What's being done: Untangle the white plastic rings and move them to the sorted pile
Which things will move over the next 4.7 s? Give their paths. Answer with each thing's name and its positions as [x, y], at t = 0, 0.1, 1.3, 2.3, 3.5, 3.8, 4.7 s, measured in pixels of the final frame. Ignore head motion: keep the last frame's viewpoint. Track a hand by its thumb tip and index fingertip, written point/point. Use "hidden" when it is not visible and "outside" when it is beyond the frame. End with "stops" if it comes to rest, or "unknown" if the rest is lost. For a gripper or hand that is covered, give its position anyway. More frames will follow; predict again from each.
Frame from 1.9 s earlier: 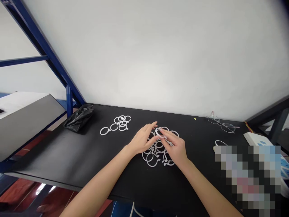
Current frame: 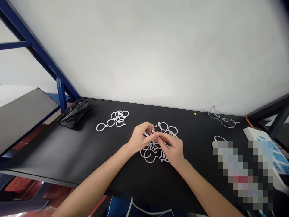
white plastic ring: [150, 131] [150, 131] [149, 133] [149, 134] [147, 135] [147, 135] [137, 119]
left hand: [158, 133]/[154, 131] [156, 132]/[154, 130] [158, 138]/[154, 132] [143, 128]/[152, 133] [144, 123]/[150, 139] [144, 123]/[150, 138] [138, 112]/[137, 118]
right hand: [158, 137]/[155, 135] [157, 137]/[156, 136] [158, 140]/[155, 138] [156, 141]/[154, 142] [152, 145]/[153, 151] [152, 145]/[152, 151] [159, 134]/[156, 133]

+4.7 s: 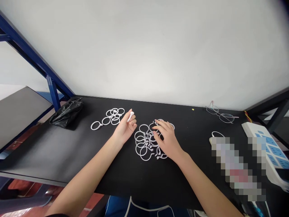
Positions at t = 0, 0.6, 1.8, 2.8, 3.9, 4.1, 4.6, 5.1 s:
white plastic ring: [131, 117] [130, 117] [120, 115] [118, 115] [114, 115] stops
white plastic ring: hidden hidden [157, 128] [156, 127] [155, 131] [154, 132] [150, 128] [145, 131]
left hand: [133, 109]/[131, 116] [134, 112]/[132, 114] [117, 111]/[125, 106] [121, 111]/[119, 105] [156, 134]/[158, 136] [156, 135]/[158, 138] [150, 132]/[154, 126] [148, 131]/[149, 125]
right hand: [155, 131]/[152, 130] [154, 130]/[153, 125] [157, 128]/[154, 130] [161, 127]/[157, 127] [159, 133]/[159, 127] [160, 132]/[163, 126] [157, 133]/[157, 132] [153, 137]/[153, 137]

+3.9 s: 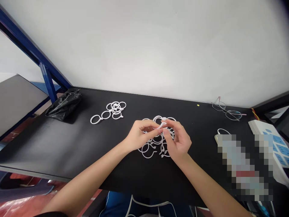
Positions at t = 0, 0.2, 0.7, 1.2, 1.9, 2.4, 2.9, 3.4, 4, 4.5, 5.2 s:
white plastic ring: [160, 127] [159, 128] [156, 124] [150, 127] [150, 129] stops
left hand: [162, 130]/[163, 132] [162, 132]/[164, 134] [156, 128]/[161, 122] [154, 127]/[155, 120] [155, 127]/[154, 130] [154, 126]/[153, 131] [154, 125]/[153, 131] [154, 125]/[152, 132] [153, 125]/[151, 133] [155, 126]/[151, 133] [155, 127]/[152, 134]
right hand: [165, 129]/[165, 123] [166, 129]/[170, 122] [163, 129]/[163, 128] [159, 133]/[158, 133] [158, 135]/[157, 140] [157, 135]/[157, 139] [158, 136]/[157, 139] [157, 137]/[157, 140] stops

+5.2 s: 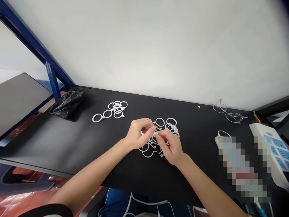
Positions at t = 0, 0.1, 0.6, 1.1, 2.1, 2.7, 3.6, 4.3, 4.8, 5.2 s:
white plastic ring: [150, 130] [150, 130] [150, 130] [150, 129] [151, 129] [151, 129] [127, 110] stops
left hand: [156, 127]/[152, 134] [156, 127]/[153, 133] [155, 126]/[153, 133] [154, 124]/[152, 133] [154, 124]/[151, 134] [153, 124]/[152, 134] [119, 101]/[131, 107] [129, 106]/[131, 109] [137, 107]/[138, 112] [144, 123]/[152, 119]
right hand: [157, 137]/[158, 141] [157, 137]/[158, 141] [158, 137]/[156, 138] [158, 136]/[157, 139] [158, 136]/[157, 140] [158, 136]/[157, 140] [156, 130]/[153, 133] [156, 130]/[151, 129] [157, 129]/[151, 128] [156, 130]/[152, 126]

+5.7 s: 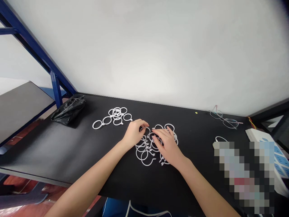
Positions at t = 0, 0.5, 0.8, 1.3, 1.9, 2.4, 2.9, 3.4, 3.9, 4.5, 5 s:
left hand: [145, 129]/[151, 127] [145, 128]/[150, 125] [148, 126]/[148, 123] [149, 122]/[152, 126] [153, 123]/[156, 123] [155, 127]/[157, 124] [159, 137]/[156, 127] [154, 131]/[151, 133] [153, 129]/[151, 136] stops
right hand: [155, 136]/[150, 133] [155, 137]/[150, 132] [155, 136]/[151, 132] [152, 138]/[152, 133] [156, 135]/[155, 132] [157, 135]/[156, 133] [159, 136]/[157, 133] [159, 137]/[156, 141] [158, 139]/[156, 145] stops

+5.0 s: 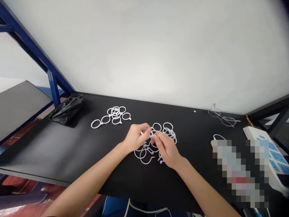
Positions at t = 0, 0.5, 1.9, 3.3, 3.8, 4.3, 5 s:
white plastic ring: [147, 133] [147, 132] [121, 116] [118, 117] stops
left hand: [151, 129]/[149, 136] [151, 129]/[149, 136] [122, 117]/[127, 111] [133, 113]/[136, 114] [152, 130]/[153, 125] [151, 129]/[153, 124] [155, 127]/[156, 127]
right hand: [157, 138]/[154, 145] [156, 137]/[155, 146] [160, 135]/[159, 135] [163, 130]/[162, 131] [156, 133]/[154, 135] [155, 133]/[151, 131] [160, 131]/[156, 126]

